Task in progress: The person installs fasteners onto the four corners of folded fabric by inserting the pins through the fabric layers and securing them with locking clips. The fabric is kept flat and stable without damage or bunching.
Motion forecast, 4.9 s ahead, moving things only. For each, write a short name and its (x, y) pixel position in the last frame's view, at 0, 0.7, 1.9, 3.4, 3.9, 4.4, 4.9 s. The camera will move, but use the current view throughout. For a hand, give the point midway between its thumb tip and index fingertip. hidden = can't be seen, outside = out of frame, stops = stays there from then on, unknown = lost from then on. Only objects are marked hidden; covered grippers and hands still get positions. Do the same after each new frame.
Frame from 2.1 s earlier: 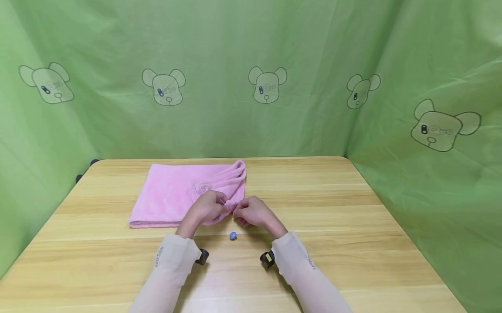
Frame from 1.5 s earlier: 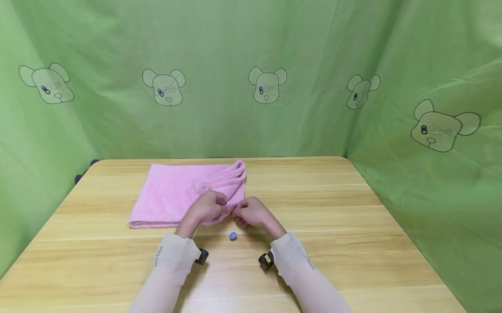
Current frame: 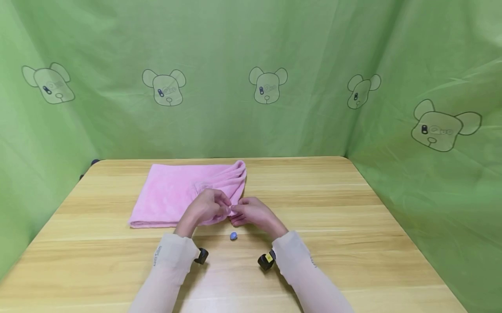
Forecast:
small blue locking clip: (234, 236) (234, 236) (233, 236) (223, 200) (228, 200) stops
left hand: (241, 209) (242, 210) (249, 230) (240, 206) (244, 198) stops

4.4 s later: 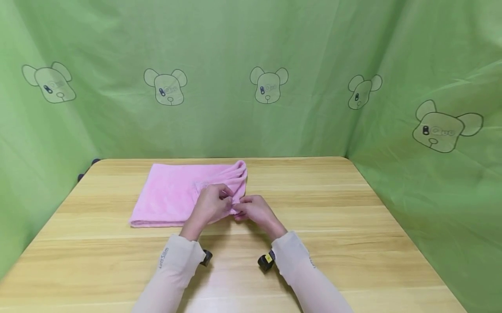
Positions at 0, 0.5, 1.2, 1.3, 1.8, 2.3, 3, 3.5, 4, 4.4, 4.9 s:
small blue locking clip: (229, 200) (229, 200) (229, 200) (230, 202) (231, 203) (232, 205) (233, 207) (236, 211) stops
left hand: (244, 198) (241, 197) (242, 199) (242, 199) (245, 200) (247, 198) (246, 207) (247, 211) (221, 183) (213, 185) (219, 187)

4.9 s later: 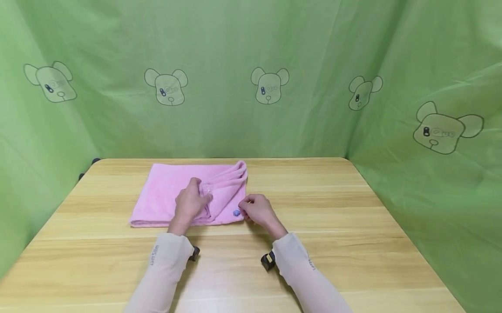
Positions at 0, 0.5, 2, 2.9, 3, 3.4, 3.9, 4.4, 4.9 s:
left hand: (219, 188) (215, 189) (224, 194) (232, 197) (236, 199) (247, 212) (238, 195) (236, 204) (234, 199)

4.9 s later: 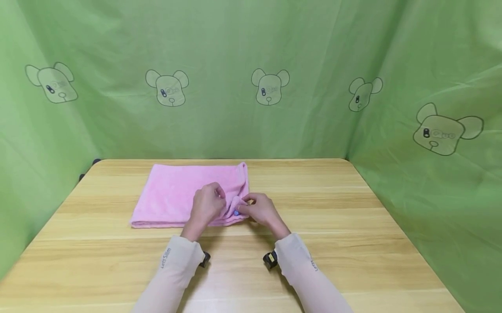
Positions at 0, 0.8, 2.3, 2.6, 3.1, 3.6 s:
left hand: (235, 200) (244, 201) (252, 206) (252, 207) stops

